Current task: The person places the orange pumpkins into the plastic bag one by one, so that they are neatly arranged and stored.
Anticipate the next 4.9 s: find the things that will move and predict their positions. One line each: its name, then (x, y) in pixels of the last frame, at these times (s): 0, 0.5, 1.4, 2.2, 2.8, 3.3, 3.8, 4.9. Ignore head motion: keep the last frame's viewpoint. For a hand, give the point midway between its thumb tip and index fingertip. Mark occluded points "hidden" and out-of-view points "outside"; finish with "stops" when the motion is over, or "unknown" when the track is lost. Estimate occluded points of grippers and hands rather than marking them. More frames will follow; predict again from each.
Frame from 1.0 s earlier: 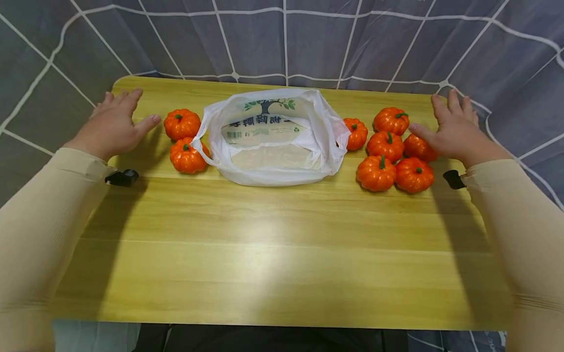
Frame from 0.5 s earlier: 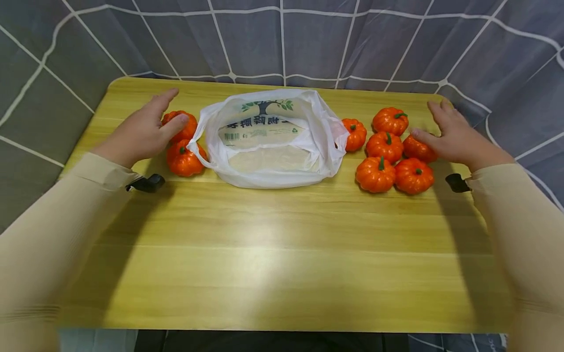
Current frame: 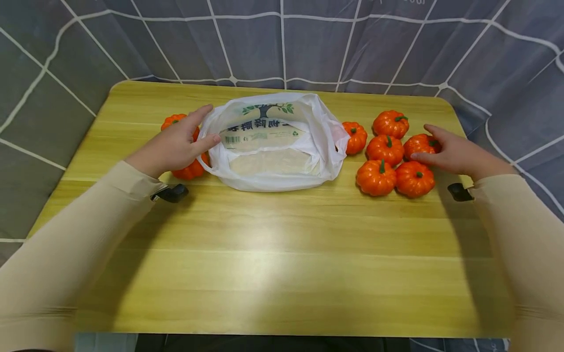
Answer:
small orange pumpkin: (421, 149) (428, 134) (282, 132) (246, 136) (244, 139) stops
right hand: (417, 138) (424, 129) (277, 130) (242, 134) (239, 137) (242, 136) (264, 134) (397, 145)

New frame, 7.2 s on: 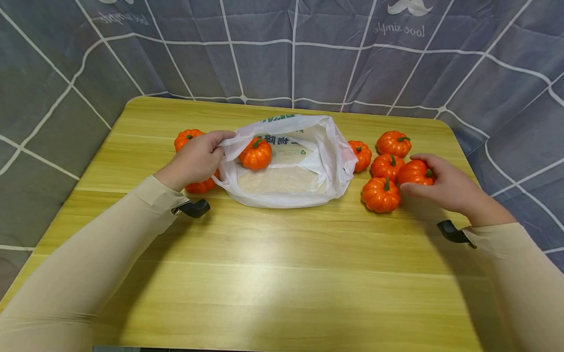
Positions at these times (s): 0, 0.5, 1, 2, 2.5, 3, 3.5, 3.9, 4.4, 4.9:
small orange pumpkin: (415, 176) (395, 170) (360, 163) (320, 165) (313, 166) (303, 168) (308, 169) (307, 171) (307, 173) (304, 165)
right hand: (403, 174) (383, 165) (346, 159) (306, 164) (299, 165) (290, 168) (295, 168) (296, 170) (296, 172) (293, 164)

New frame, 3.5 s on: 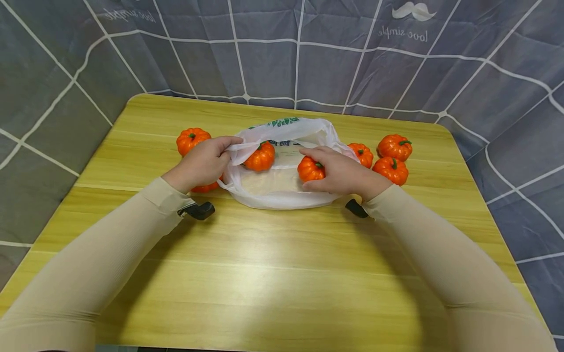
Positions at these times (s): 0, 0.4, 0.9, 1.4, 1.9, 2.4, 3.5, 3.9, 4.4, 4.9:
small orange pumpkin: (312, 169) (311, 171) (311, 173) (308, 165) (299, 157) (288, 153) stops
right hand: (299, 168) (299, 170) (300, 172) (297, 164) (289, 156) (277, 153) (285, 152) (293, 149) (334, 131) (353, 171)

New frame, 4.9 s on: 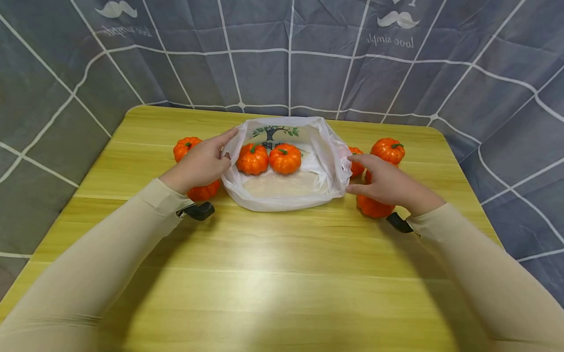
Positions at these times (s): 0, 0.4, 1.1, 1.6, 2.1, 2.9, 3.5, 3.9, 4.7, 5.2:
small orange pumpkin: (375, 204) (375, 204) (369, 203) (366, 202) (362, 196) (330, 180) (327, 187) (325, 181) (300, 147) (269, 156)
right hand: (346, 174) (348, 183) (356, 197) (357, 201) (357, 200) (329, 183) (323, 188) (319, 182) (295, 149) (264, 156)

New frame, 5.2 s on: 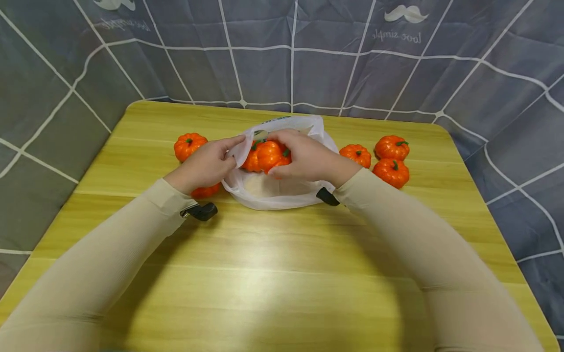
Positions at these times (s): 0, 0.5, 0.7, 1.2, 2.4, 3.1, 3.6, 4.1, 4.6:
small orange pumpkin: (272, 156) (291, 155) (310, 159) (322, 153) (300, 143) (301, 147) (289, 145) stops
small orange pumpkin: (391, 173) (391, 173) (391, 173) (391, 173) (391, 173) (391, 173) (391, 173) (391, 173) (379, 172)
right hand: (267, 154) (288, 152) (301, 151) (310, 149) (309, 145) (310, 150) (338, 122) (383, 153) (381, 172)

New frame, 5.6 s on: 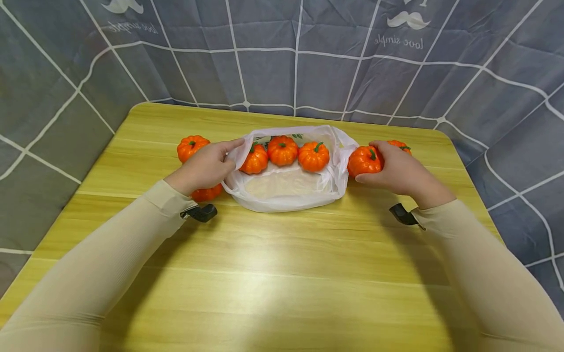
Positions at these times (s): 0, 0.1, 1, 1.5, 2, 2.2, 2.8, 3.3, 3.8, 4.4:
small orange pumpkin: (365, 162) (357, 161) (315, 167) (307, 170) (303, 172) (304, 171) (303, 171) (298, 171) (293, 171) (290, 171)
right hand: (360, 162) (352, 162) (312, 168) (303, 172) (301, 173) (302, 173) (300, 172) (295, 172) (291, 171) (289, 169)

